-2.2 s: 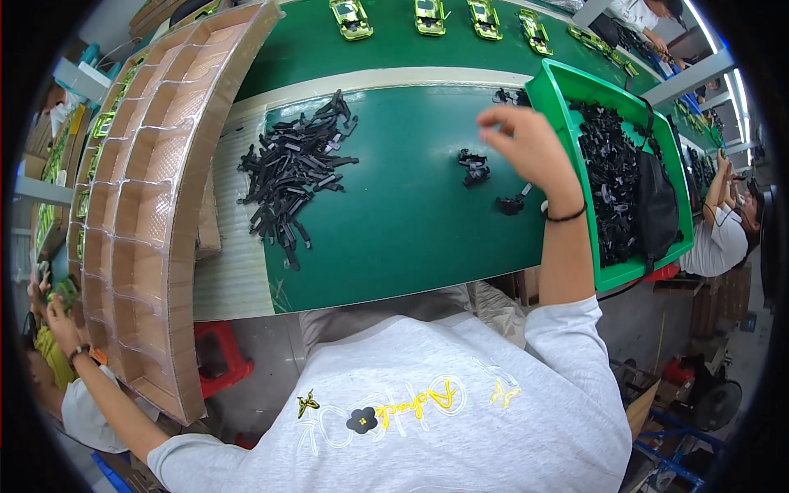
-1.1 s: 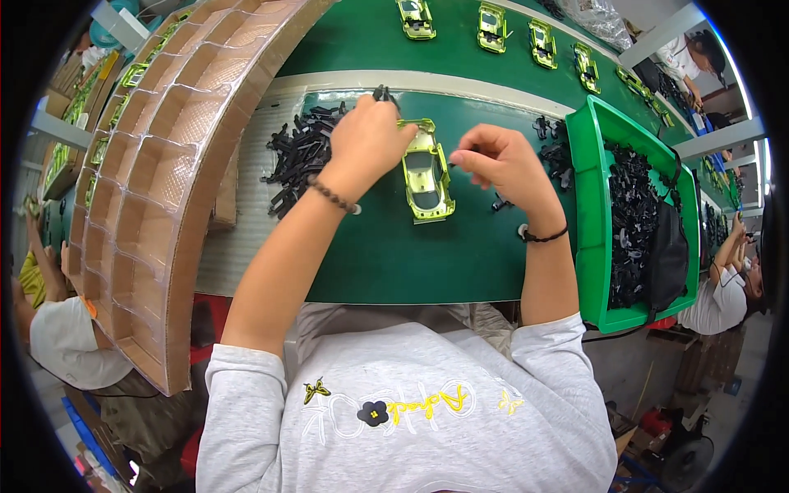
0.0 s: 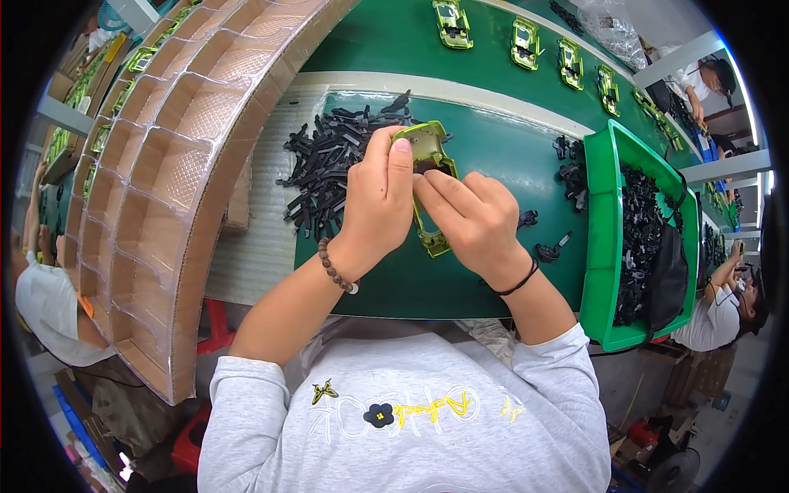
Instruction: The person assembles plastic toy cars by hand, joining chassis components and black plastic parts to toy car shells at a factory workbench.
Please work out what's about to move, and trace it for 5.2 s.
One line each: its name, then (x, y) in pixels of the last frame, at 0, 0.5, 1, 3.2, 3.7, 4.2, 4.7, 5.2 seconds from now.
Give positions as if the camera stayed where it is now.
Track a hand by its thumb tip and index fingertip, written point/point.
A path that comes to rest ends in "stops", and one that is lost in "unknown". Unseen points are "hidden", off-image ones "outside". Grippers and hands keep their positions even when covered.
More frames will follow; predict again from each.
lime green toy car shell: (428, 187) (433, 188) (439, 197) (372, 154) (383, 161) (388, 165) (406, 184) (409, 198)
black plastic dashboard piece: (424, 168) (434, 170) (434, 172) (367, 137) (381, 147) (388, 149) (411, 168) (421, 177)
small black plastic strip: hidden hidden hidden (464, 158) (460, 178) (469, 175) (403, 119) (426, 126)
left hand: (403, 140)/(412, 135) (427, 163)/(431, 142) (431, 175)/(434, 153) (356, 120)/(385, 120) (348, 106)/(397, 120) (355, 104)/(403, 125) (386, 115)/(426, 138) (398, 122)/(439, 150)
right hand: (435, 200)/(424, 180) (439, 187)/(444, 166) (443, 167)/(436, 142) (474, 168)/(462, 148) (459, 182)/(460, 179) (478, 177)/(472, 168) (432, 138)/(416, 121) (442, 125)/(433, 108)

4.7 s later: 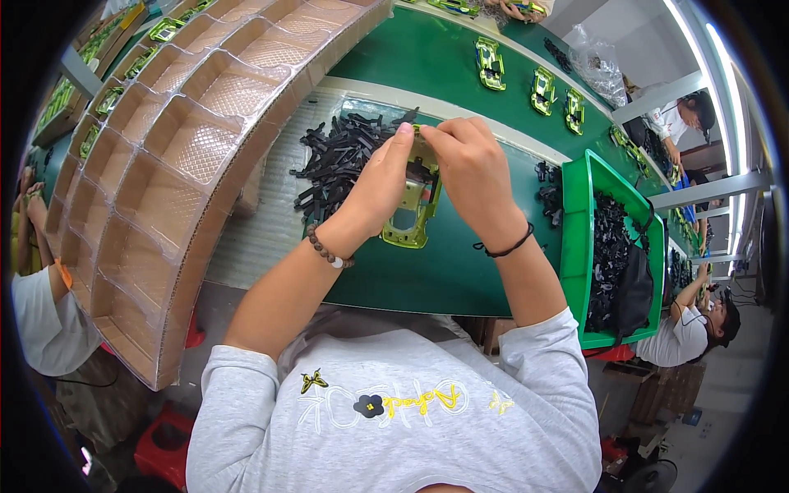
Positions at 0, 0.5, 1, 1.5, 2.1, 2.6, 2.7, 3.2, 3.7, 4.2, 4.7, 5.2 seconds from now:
lime green toy car shell: (413, 187) (420, 197) (418, 191) (424, 200) (427, 197) (430, 108) (438, 58) (417, 37) (468, 54) stops
lime green toy car shell: hidden hidden hidden hidden hidden hidden hidden hidden hidden (398, 135) (409, 168) (414, 177)
black plastic dashboard piece: (418, 174) (430, 180) (425, 176) (429, 183) (434, 181) hidden hidden hidden hidden hidden hidden hidden
small black plastic strip: (418, 129) (437, 139) (437, 139) (436, 139) (437, 139) hidden hidden hidden hidden hidden hidden hidden
black plastic dashboard piece: hidden hidden hidden hidden hidden hidden hidden hidden (509, 229) (452, 160) (440, 166) (410, 173)
left hand: (404, 124)/(432, 149) (421, 130)/(445, 160) (412, 128)/(442, 156) (416, 134)/(442, 164) (419, 135)/(441, 164) (348, 261)/(317, 191) (162, 277)/(157, 242) (83, 167)/(87, 162) unknown
right hand: (440, 149)/(429, 133) (452, 139)/(445, 124) (450, 159)/(440, 128) (452, 150)/(449, 138) (451, 141)/(453, 135) (458, 97)/(462, 96) (460, 78)/(458, 78) (444, 55)/(443, 57) (521, 214)/(515, 206) (464, 169)/(461, 149) (457, 186)/(450, 170) (427, 197)/(416, 179)

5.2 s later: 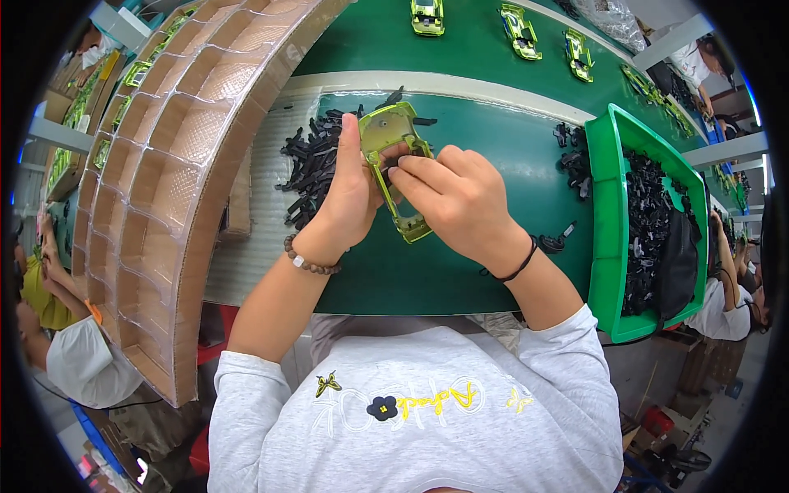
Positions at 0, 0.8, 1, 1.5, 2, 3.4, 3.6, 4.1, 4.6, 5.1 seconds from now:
lime green toy car shell: (401, 170) (389, 172) (387, 172) (389, 173) (392, 166) (334, 138) (374, 156) (402, 185) (405, 197) (404, 157)
black plastic dashboard piece: (393, 166) (382, 158) (383, 158) (381, 156) (394, 148) (333, 122) (376, 140) (411, 167) (414, 180) (413, 145)
small black plastic strip: hidden hidden hidden hidden hidden (450, 176) (450, 171) (392, 127) (407, 136) hidden
left hand: (343, 113)/(418, 140) (320, 128)/(402, 142) (319, 129)/(402, 141) (324, 131)/(407, 138) (380, 145)/(384, 124) (325, 111)/(331, 100) (368, 128)/(375, 113) (401, 159)/(401, 154) (405, 169)/(407, 165) (372, 217)/(330, 137)
right hand: (420, 189)/(401, 172) (408, 186)/(388, 168) (409, 185)/(388, 167) (401, 181)/(392, 160) (402, 166)/(435, 115) (449, 177)/(442, 167) (463, 173)/(460, 165) (421, 146)/(405, 126) (424, 140)/(413, 125) (440, 117)/(435, 105)

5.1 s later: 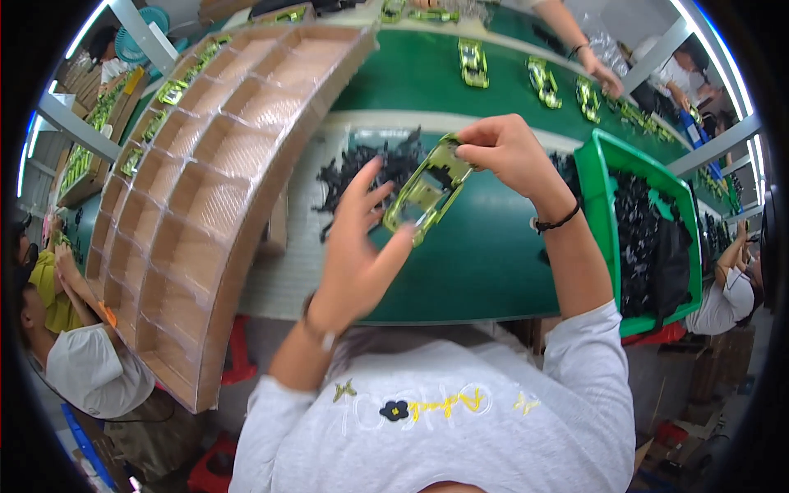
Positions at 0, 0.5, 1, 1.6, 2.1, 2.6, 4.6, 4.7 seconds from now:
lime green toy car shell: (429, 189) (435, 52) stops
lime green toy car shell: hidden hidden hidden (68, 217) (412, 189) (418, 194) (411, 212) (412, 214)
black plastic dashboard piece: hidden hidden hidden (539, 246) (482, 231) (480, 176) (437, 220) (437, 219)
left hand: (410, 234)/(374, 167) (162, 357)/(160, 336) (132, 155)/(134, 168) (49, 224)/(64, 169) (402, 149)/(437, 162) (382, 148)/(409, 127) (406, 171)/(449, 180) (410, 171)/(452, 180)
right hand: (460, 154)/(455, 144) (436, 60)/(433, 63) (512, 143)/(505, 136) (543, 251)/(544, 245) (496, 236)/(488, 233) (491, 186)/(488, 172) (460, 221)/(452, 215) (461, 221)/(450, 216)

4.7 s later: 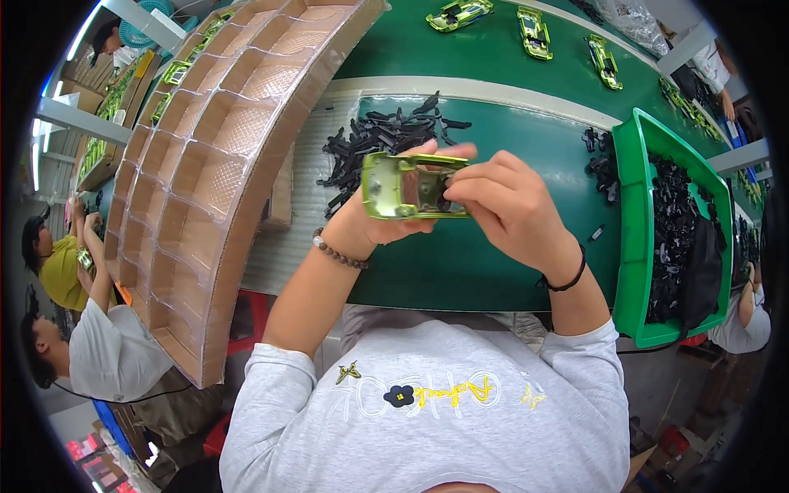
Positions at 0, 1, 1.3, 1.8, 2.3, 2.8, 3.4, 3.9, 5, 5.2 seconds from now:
lime green toy car shell: (419, 186) (445, 174) (445, 173) (448, 188) (413, 176) (436, 188) (445, 203) (450, 211) (449, 165) (438, 75)
black plastic dashboard piece: (445, 192) (442, 155) (440, 157) (445, 165) (409, 158) (438, 173) (459, 189) (470, 195) (458, 151) hidden
small black plastic strip: (597, 233) (597, 233) (597, 233) (597, 233) (584, 219) (573, 207) (442, 143) (460, 148) hidden hidden
left hand: (416, 139)/(465, 150) (420, 144)/(440, 129) (432, 158)/(431, 132) (438, 162)/(433, 136) (405, 150)/(407, 135) (434, 161)/(441, 145) (452, 176)/(457, 165) (462, 182)/(468, 173) (420, 170)/(414, 139) (357, 229)/(349, 192)
right hand: (472, 195)/(459, 190) (454, 183)/(449, 169) (452, 184)/(451, 169) (452, 162)/(448, 139) (570, 202)/(570, 191) (578, 211)/(576, 206) (467, 157)/(454, 141) (476, 161)/(462, 147) (465, 125)/(462, 117) (485, 59)/(485, 57)

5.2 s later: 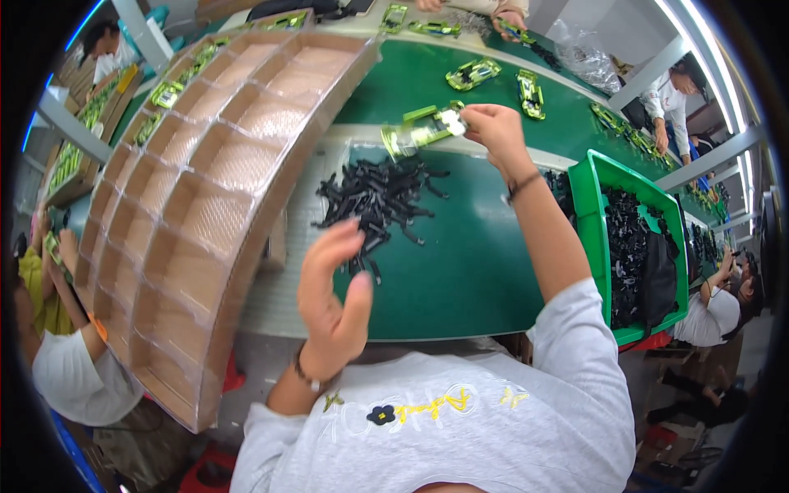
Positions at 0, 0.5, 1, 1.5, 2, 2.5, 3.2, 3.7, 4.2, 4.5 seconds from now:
lime green toy car shell: (423, 128) (401, 66) (461, 74) stops
bunch of black plastic parts: hidden hidden (608, 277) (608, 277) (607, 284) (598, 284) (616, 275) (656, 258) (561, 212) (528, 225)
left hand: (367, 269)/(362, 236) (308, 272)/(317, 265) (358, 256)/(370, 250) (632, 224)/(631, 203) (601, 269)/(619, 237) (576, 283)/(616, 257) (604, 273)/(623, 262) (643, 261)/(659, 241) (543, 223)/(569, 187) (511, 243)/(540, 204)
right hand: (464, 115)/(463, 112) (410, 84)/(405, 84) (625, 288)/(625, 290) (624, 263)/(622, 261) (616, 323)/(629, 282) (589, 332)/(627, 271) (608, 293)/(629, 264) (645, 279)/(664, 247) (559, 248)/(578, 193) (529, 256)/(552, 206)

